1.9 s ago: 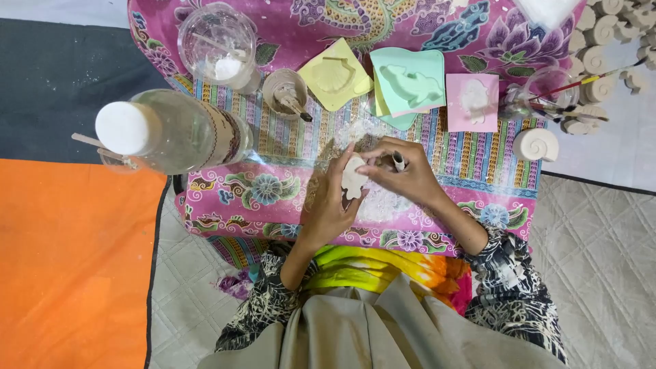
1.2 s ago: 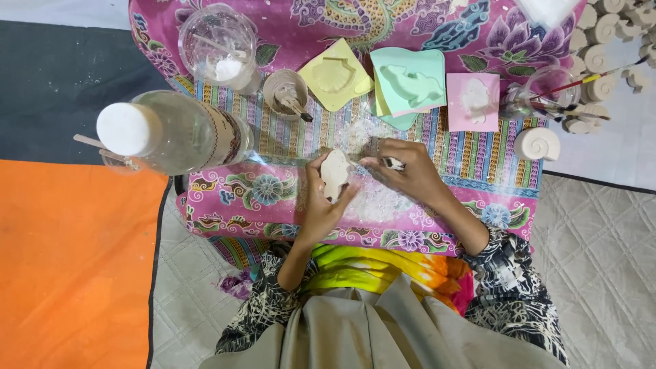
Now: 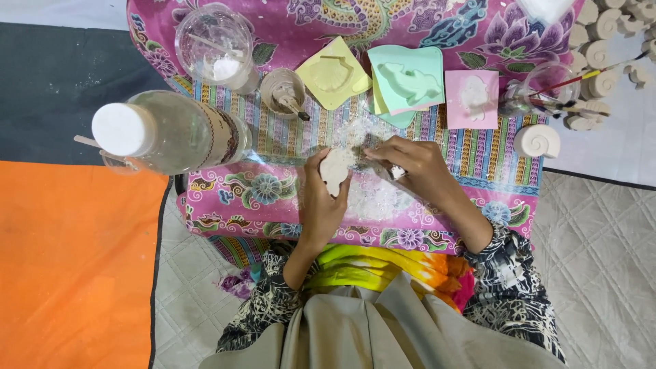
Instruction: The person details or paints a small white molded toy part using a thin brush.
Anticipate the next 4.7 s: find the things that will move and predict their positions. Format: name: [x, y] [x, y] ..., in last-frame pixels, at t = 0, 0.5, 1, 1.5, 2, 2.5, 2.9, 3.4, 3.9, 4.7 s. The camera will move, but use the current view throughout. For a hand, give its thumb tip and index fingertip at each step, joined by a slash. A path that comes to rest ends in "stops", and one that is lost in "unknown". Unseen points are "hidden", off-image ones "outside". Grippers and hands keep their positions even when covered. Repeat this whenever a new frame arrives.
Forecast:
small metal scraping tool: [395, 170] [389, 163] [385, 133] [366, 156] [375, 160] [372, 163] [366, 173] [371, 166] [371, 163] [366, 172]
left hand: [347, 176]/[325, 150] [357, 180]/[341, 150] [358, 179]/[342, 149] [355, 174]/[340, 146] [354, 174]/[341, 147] [355, 175]/[345, 147] [356, 178]/[349, 151] stops
right hand: [376, 162]/[370, 152] [364, 169]/[365, 141] [381, 146]/[386, 126] [366, 159]/[365, 152] [373, 158]/[377, 153] [368, 161]/[371, 156] [365, 173]/[367, 168] [369, 167]/[372, 163] [369, 164]/[371, 161] [368, 172]/[368, 171]

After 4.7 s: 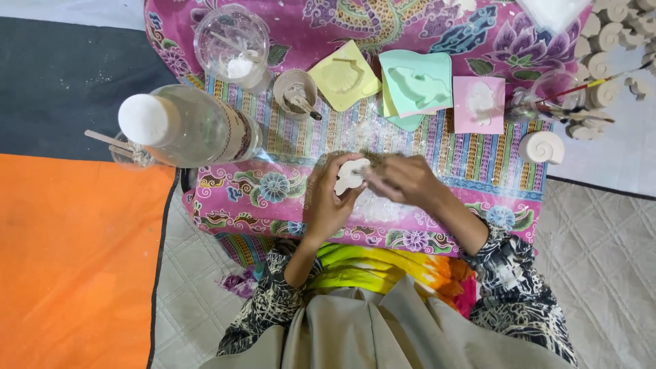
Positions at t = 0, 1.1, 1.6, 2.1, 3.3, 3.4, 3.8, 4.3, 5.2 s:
white turtle-shaped plaster piece: [352, 175] [353, 176] [352, 174] [355, 175] [355, 173] [352, 172] [346, 164] [353, 166] [338, 166]
small metal scraping tool: [372, 175] [374, 176] [392, 164] [374, 177] [401, 150] [396, 155] [402, 153] [397, 152] [395, 153]
left hand: [365, 182]/[359, 154] [365, 182]/[359, 156] [367, 181]/[357, 153] [368, 184]/[360, 154] [367, 185]/[345, 162] [367, 183]/[344, 163] [360, 175]/[338, 146] [365, 180]/[346, 150] [337, 172]/[339, 155]
right hand: [373, 175]/[374, 174] [374, 176]/[377, 174] [382, 163]/[388, 157] [374, 178]/[379, 176] [386, 149]/[378, 163] [379, 152]/[387, 189] [385, 155]/[380, 173] [375, 163]/[374, 153] [372, 167]/[373, 154]

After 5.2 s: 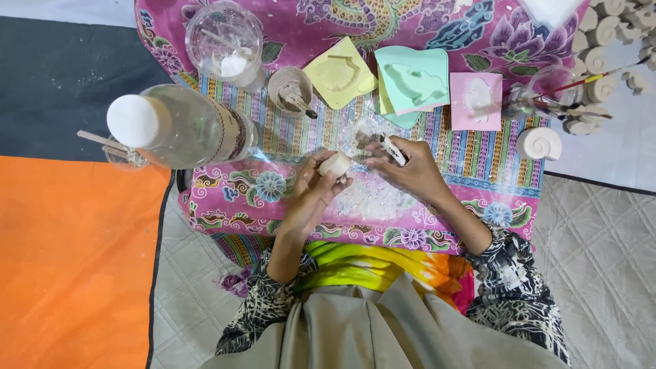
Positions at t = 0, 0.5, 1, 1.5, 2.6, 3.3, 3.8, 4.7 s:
small metal scraping tool: [393, 151] [370, 147] [369, 164] [382, 154] [365, 180] [367, 184] [366, 183] [375, 176]
left hand: [333, 171]/[335, 153] [357, 179]/[330, 148] [352, 177]/[330, 150] [354, 177]/[331, 151] [350, 182]/[336, 154] stops
right hand: [369, 165]/[370, 152] [373, 156]/[365, 128] [365, 168]/[359, 149] [374, 158]/[374, 142] [362, 179]/[366, 177] [362, 184]/[367, 184] [362, 183]/[367, 181] [370, 175]/[373, 173]

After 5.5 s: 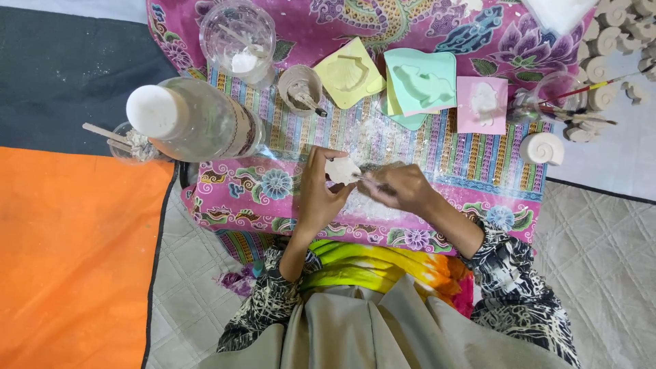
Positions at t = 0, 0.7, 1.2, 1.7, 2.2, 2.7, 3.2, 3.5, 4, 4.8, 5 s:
small metal scraping tool: [373, 182] [374, 177] [374, 177] [374, 176] [375, 176] [372, 179] [374, 175] [372, 178] [373, 172] [390, 153] [379, 184]
right hand: [366, 182]/[371, 180] [369, 176]/[372, 175] [370, 176]/[373, 176] [370, 175]/[372, 175] [371, 178]/[374, 178] [368, 180]/[372, 179] [369, 177]/[374, 176] [367, 178]/[372, 177] [368, 174]/[371, 173] [374, 155]/[384, 157] [360, 185]/[364, 176]

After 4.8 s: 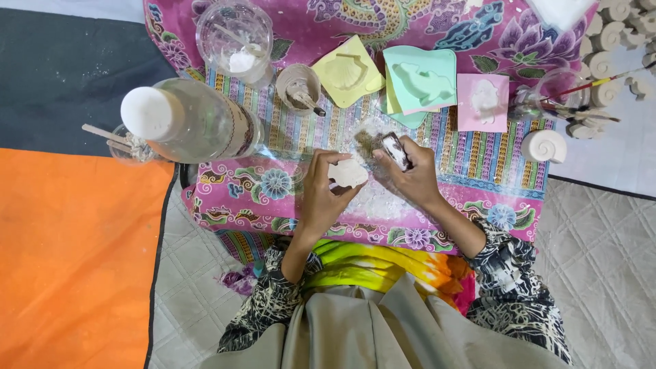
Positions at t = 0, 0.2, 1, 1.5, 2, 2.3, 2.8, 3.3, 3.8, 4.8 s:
white turtle-shaped plaster piece: [347, 173] [344, 169] [335, 165] [332, 165] [341, 159] [343, 157] [342, 162] [347, 164] [349, 165] [336, 162]
small metal scraping tool: [393, 152] [380, 184] [382, 186] [372, 195] [385, 172] [387, 176] [402, 158] [403, 157] stops
left hand: [359, 181]/[348, 156] [355, 177]/[343, 152] [352, 170]/[330, 145] [347, 171]/[327, 147] [358, 168]/[337, 140] [351, 167]/[338, 142] [361, 172]/[337, 142] [362, 170]/[343, 145] [366, 177]/[346, 145] [312, 155]/[352, 155]
right hand: [376, 154]/[386, 156] [362, 184]/[366, 175] [368, 183]/[368, 166] [354, 204]/[346, 158] [363, 185]/[355, 144] [367, 189]/[359, 149] [375, 162]/[373, 151] [385, 158]/[380, 160] [385, 146]/[374, 144] [382, 156]/[377, 148]

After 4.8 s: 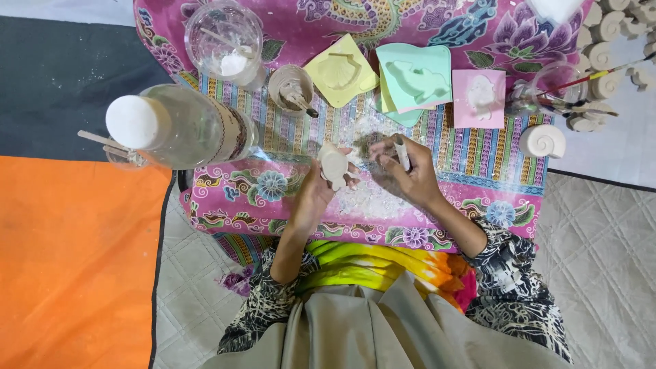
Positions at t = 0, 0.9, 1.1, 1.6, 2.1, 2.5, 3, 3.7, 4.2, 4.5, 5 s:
white turtle-shaped plaster piece: [333, 165] [344, 178] [351, 183] [360, 176] [348, 174] [344, 170] [349, 171] [353, 170] [344, 167] [345, 167] [352, 172]
small metal scraping tool: [402, 154] [402, 170] [392, 194] [418, 160] [425, 152] [412, 150] [396, 158] [406, 145] [370, 168] [373, 164] [387, 154]
left hand: [309, 158]/[349, 157] [341, 176]/[355, 153] [349, 183]/[360, 152] [373, 191]/[358, 154] [359, 180]/[349, 154] [358, 175]/[337, 146] [357, 177]/[348, 153] [359, 178]/[351, 153] [353, 177]/[342, 149] [351, 176]/[341, 149] [370, 185]/[347, 155]
right hand: [380, 158]/[374, 150] [379, 171]/[372, 151] [371, 202]/[361, 174] [400, 167]/[393, 168] [394, 159]/[387, 154] [396, 162]/[387, 157] [363, 166]/[370, 146] [384, 145]/[386, 132] [365, 171]/[367, 158] [370, 165]/[370, 153] [371, 163]/[371, 148]

